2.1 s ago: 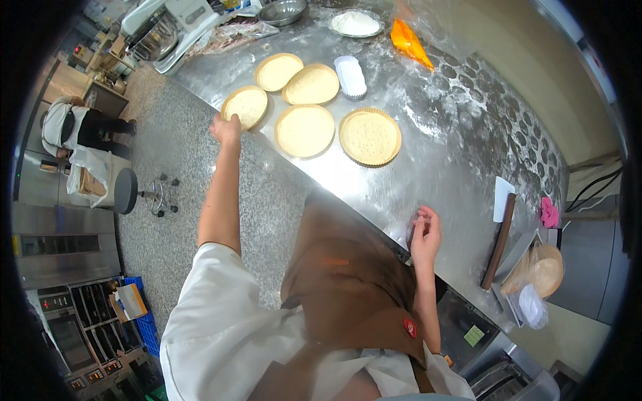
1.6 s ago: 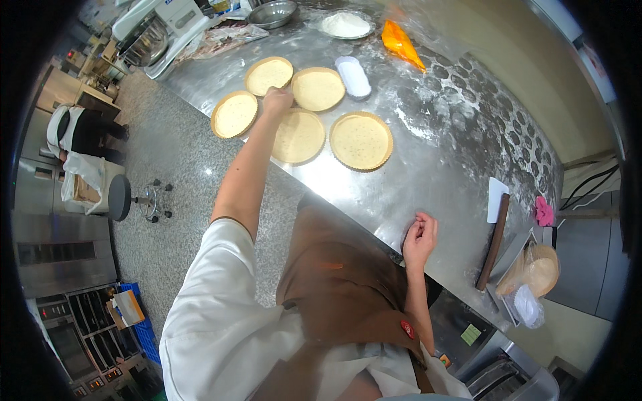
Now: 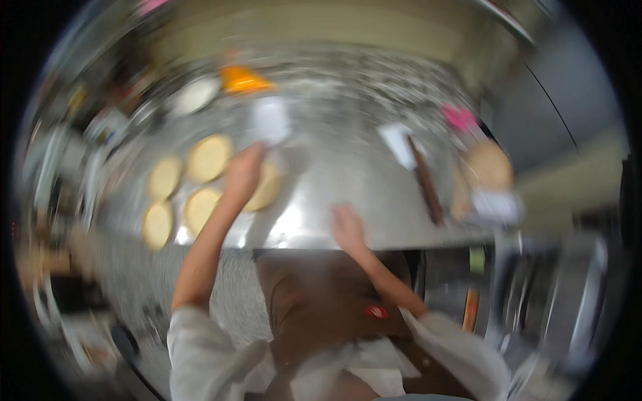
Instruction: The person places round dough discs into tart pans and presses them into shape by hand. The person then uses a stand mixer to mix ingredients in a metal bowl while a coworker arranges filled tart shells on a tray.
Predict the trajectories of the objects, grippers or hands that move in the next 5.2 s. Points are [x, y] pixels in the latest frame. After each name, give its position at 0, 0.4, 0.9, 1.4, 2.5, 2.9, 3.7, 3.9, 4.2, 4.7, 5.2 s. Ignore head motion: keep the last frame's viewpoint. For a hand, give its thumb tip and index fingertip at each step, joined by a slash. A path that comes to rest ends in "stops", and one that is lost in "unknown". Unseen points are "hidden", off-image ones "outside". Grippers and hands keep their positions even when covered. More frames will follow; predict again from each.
stack of white oblong paper liners: [270, 120] [416, 199] [488, 206] [521, 204] [519, 207] [527, 202] [538, 203] [562, 207] [549, 226] [524, 214] [520, 214]
clear plastic bag of paper liners: [495, 206] [495, 206] [501, 207] [486, 208] [493, 216] [497, 217] [500, 215] [504, 214] [502, 214] [497, 213] [504, 216]
left hand: [263, 155]/[264, 151] [373, 233]/[386, 229] [446, 219]/[452, 200] [502, 188]/[488, 181] [495, 214]/[497, 190] [481, 215]/[488, 209] [480, 210]/[491, 209] [481, 211]/[492, 210] [481, 210]/[495, 208] [482, 210]/[493, 207] [484, 214]/[493, 210]
right hand: [336, 217]/[334, 211] [407, 214]/[403, 204] [492, 214]/[500, 206] [488, 227]/[495, 219] [500, 216]/[513, 194] [503, 207]/[511, 179] [526, 195]/[525, 175] [550, 192]/[554, 170] [514, 212]/[516, 202] [495, 219]/[498, 194] [512, 219]/[516, 197]

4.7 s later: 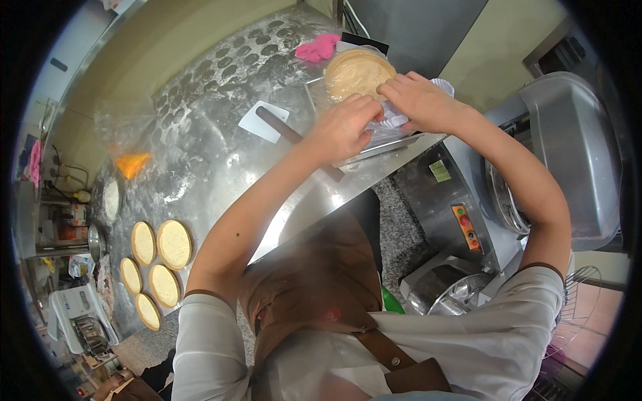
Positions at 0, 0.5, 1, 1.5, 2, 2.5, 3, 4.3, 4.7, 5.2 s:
stack of white oblong paper liners: [419, 102] [405, 109] [397, 110] [408, 121] [410, 119] [361, 123] stops
clear plastic bag of paper liners: [391, 122] [397, 122] [398, 117] [406, 123] [406, 122] [411, 120] [399, 111] [383, 117] stops
left hand: [368, 132]/[379, 119] [372, 136]/[380, 123] [382, 131]/[386, 110] [401, 106]/[413, 98] [395, 107]/[405, 102] [401, 118]/[400, 113] [401, 125]/[398, 125] [251, 277]/[250, 272] [244, 255]/[243, 250] [249, 232]/[246, 228]
right hand: [402, 127]/[385, 97] [420, 115]/[411, 86] [423, 90]/[413, 84] [427, 114]/[411, 103] [428, 114]/[417, 99] [422, 107]/[430, 109] [427, 103]/[430, 107] [275, 212]/[277, 208] [281, 219]/[284, 215] [281, 211]/[289, 208]

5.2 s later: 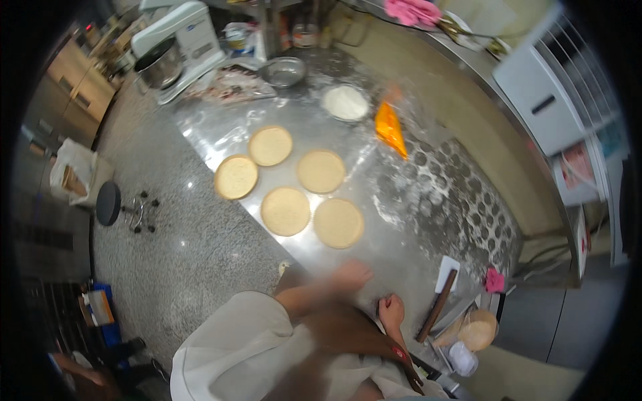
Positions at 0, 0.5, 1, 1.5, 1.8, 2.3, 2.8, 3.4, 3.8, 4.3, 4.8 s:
left hand: [361, 279]/[363, 275] [368, 289]/[368, 284] [225, 267]/[228, 270] [155, 228]/[160, 237] [142, 221]/[147, 228] [121, 145]/[122, 148] [133, 37]/[136, 34] [148, 32]/[151, 26] [149, 32]/[152, 24] [149, 33]/[154, 25] [151, 33]/[159, 25]
right hand: [383, 299]/[387, 304] [390, 306]/[393, 301] [388, 298]/[393, 301] [222, 214]/[228, 220] [197, 186]/[200, 191] [187, 125]/[189, 128] [209, 61]/[214, 63] [213, 62]/[215, 72] [214, 61]/[219, 71] [187, 20]/[193, 20] [145, 27]/[150, 27]

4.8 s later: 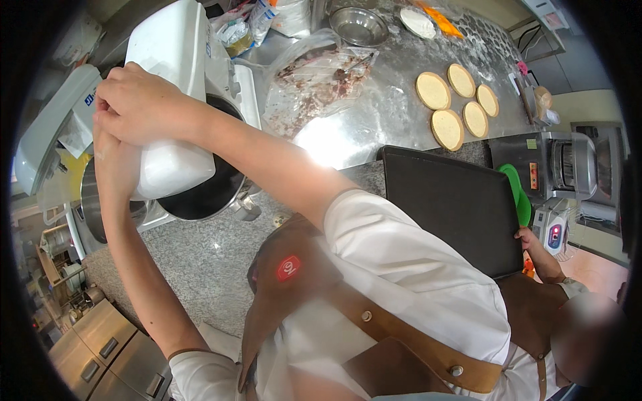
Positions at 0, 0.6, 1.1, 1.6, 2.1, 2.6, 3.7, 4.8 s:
left hand: [130, 114]/[122, 95] [141, 113]/[133, 93] [142, 107]/[136, 88] [147, 104]/[140, 96] [149, 99]/[143, 92] [154, 100]/[151, 94] [140, 131]/[134, 110] [137, 120]/[130, 100]
right hand: [102, 122]/[106, 114] [105, 108]/[115, 105] [107, 107]/[118, 104] [112, 103]/[122, 102] [124, 88]/[132, 87] [127, 81]/[134, 87] [123, 135]/[126, 127] [116, 119]/[125, 114]

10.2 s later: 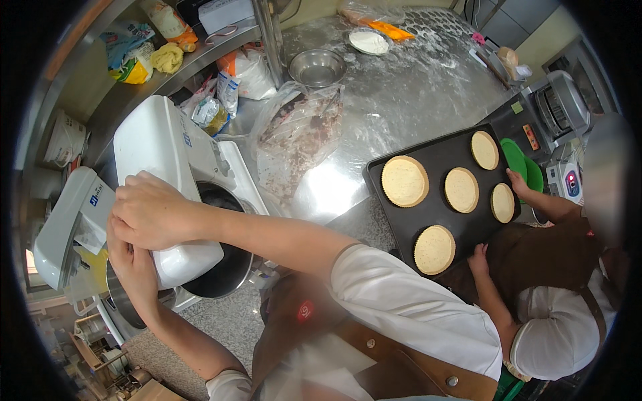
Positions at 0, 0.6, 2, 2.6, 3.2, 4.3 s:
left hand: [135, 224]/[125, 204] [136, 225]/[125, 204] [135, 230]/[129, 211] [148, 213]/[148, 188] [145, 209]/[146, 185] [147, 200]/[149, 183]
right hand: [122, 226]/[132, 223] [122, 226]/[132, 223] [121, 231]/[131, 229] [230, 184]/[236, 173] [380, 303]/[381, 303] [360, 310]/[361, 310]

